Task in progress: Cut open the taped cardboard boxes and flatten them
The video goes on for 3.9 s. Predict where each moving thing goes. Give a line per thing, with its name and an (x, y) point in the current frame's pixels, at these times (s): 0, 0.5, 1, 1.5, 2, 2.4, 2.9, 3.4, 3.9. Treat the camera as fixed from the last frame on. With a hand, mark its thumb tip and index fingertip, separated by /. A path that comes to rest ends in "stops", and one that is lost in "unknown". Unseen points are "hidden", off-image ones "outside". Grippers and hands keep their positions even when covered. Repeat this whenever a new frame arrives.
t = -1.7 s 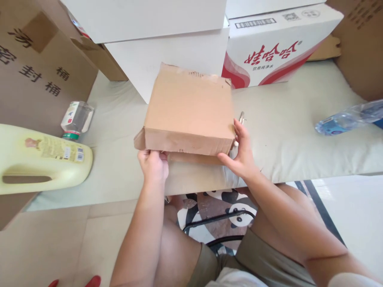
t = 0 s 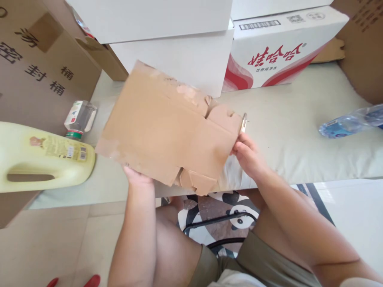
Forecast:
small brown cardboard box: (171, 130) (329, 56) outside hidden hidden hidden hidden hidden hidden
small brown cardboard box: (106, 60) (106, 60) (106, 60) (106, 60) (106, 60) (106, 60) (100, 55) (121, 144) (193, 142)
left hand: (113, 146)/(130, 134) (129, 138)/(141, 140) (139, 133)/(148, 138) (131, 135)/(142, 139) (97, 152)/(103, 155) (94, 155)/(97, 157) (100, 150)/(100, 151) (82, 160)/(88, 158) (156, 138)/(157, 122)
right hand: (230, 143)/(228, 137) (359, 138)/(357, 135) outside (292, 79)/(284, 80) (166, 110)/(165, 105) (110, 88)/(107, 87) (106, 70)/(98, 63) (161, 136)/(171, 147) (231, 160)/(224, 148)

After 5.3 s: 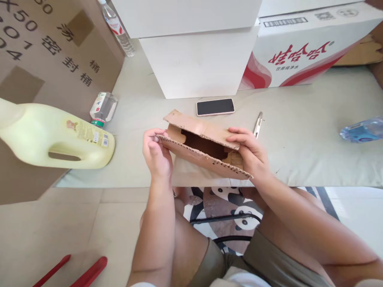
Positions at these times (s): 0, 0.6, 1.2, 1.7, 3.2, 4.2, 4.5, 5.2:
small brown cardboard box: (202, 147) (207, 146) (197, 147) (196, 120) (210, 144) (215, 143) (223, 142) (222, 144)
white utility knife: (258, 125) (258, 125) (258, 125) (258, 125) (258, 125) (256, 126) (299, 92) (255, 143)
left hand: (149, 143)/(162, 136) (178, 131)/(177, 125) (163, 135)/(164, 128) (173, 126)/(178, 128) (178, 138)/(175, 124) (184, 138)/(187, 131) (196, 138)/(196, 131) (199, 141)/(201, 133)
right hand: (237, 143)/(225, 142) (243, 142)/(226, 147) (245, 143)/(238, 128) (222, 155)/(219, 148) (242, 142)/(236, 144) (248, 137)/(249, 136) (286, 116)/(292, 104) (253, 137)/(235, 137)

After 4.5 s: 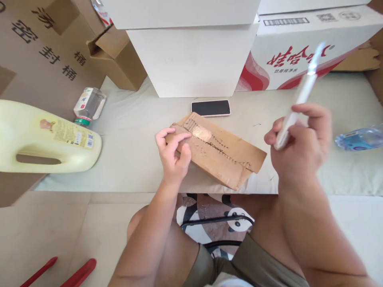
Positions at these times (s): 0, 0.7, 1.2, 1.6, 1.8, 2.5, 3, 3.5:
small brown cardboard box: (217, 150) (215, 152) (214, 152) (214, 152) (215, 152) (225, 154) (195, 138) (185, 119)
white utility knife: (299, 100) (250, 156) (239, 162) (236, 160) (238, 161) (323, 139) (266, 129) (272, 128)
left hand: (187, 144)/(188, 136) (190, 147)/(194, 138) (190, 147)/(195, 139) (191, 148)/(196, 140) (191, 147)/(195, 139) (189, 149)/(201, 145) (146, 138)/(154, 134) (147, 133)/(156, 130)
right hand: (285, 125)/(291, 113) (248, 151)/(228, 146) (225, 160)/(216, 154) (225, 158)/(214, 152) (227, 159)/(216, 153) (314, 135)/(316, 132) (240, 146)/(247, 136) (215, 159)/(210, 141)

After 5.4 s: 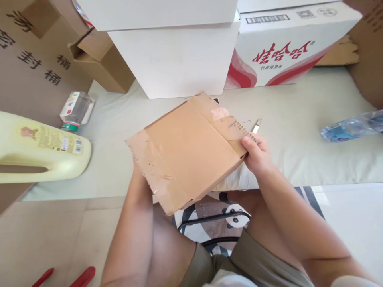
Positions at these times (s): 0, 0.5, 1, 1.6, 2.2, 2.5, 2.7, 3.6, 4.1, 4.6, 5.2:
small brown cardboard box: (190, 153) (194, 155) (206, 179) (176, 130) (272, 75) (332, 41) (380, 14) hidden hidden hidden hidden
small brown cardboard box: (104, 62) (104, 62) (104, 62) (104, 62) (104, 62) (104, 62) (104, 62) (104, 62) (99, 62) (104, 95) (195, 138)
right hand: (244, 137)/(242, 149) (242, 125)/(239, 127) (239, 131)/(234, 131) (226, 145)/(228, 146) unknown

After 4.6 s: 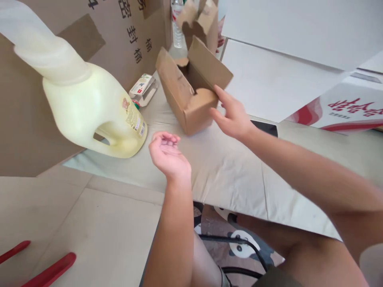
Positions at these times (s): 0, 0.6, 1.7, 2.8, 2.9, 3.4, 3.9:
small brown cardboard box: (193, 86) (284, 159) (307, 176) (257, 139) (268, 139) (290, 139) (279, 161)
left hand: (155, 135)/(166, 140) (249, 150)/(249, 140) (271, 167)/(270, 169) (225, 134)/(228, 134) (232, 132)/(232, 134) (255, 151)/(250, 160) (252, 144)/(238, 140)
right hand: (209, 109)/(210, 88) (316, 178)/(311, 162) (331, 183)/(322, 170) (319, 176)/(291, 165) (310, 183)/(283, 167) (328, 185)/(312, 160) (333, 186)/(309, 172)

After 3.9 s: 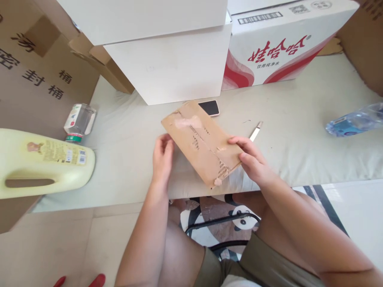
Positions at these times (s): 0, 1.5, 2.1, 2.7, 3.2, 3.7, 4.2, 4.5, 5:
small brown cardboard box: (202, 143) (205, 160) (204, 161) (203, 161) (203, 162) (204, 161) (211, 158) (207, 157) (187, 143)
white utility knife: (256, 132) (255, 117) (219, 165) (219, 165) (217, 167) (222, 170) (261, 148) (262, 126) (243, 128)
left hand: (173, 138)/(170, 136) (170, 145)/(162, 136) (176, 146)/(170, 136) (175, 145)/(170, 136) (176, 146)/(170, 136) (176, 145)/(170, 134) (173, 144)/(171, 134) (166, 139)/(162, 135) (137, 134)/(140, 138)
right hand: (238, 153)/(229, 144) (247, 131)/(249, 127) (217, 164)/(211, 158) (217, 164)/(210, 160) (218, 166)/(209, 165) (224, 166)/(216, 167) (280, 153)/(268, 141) (247, 133)/(252, 124) (224, 154)/(217, 150)

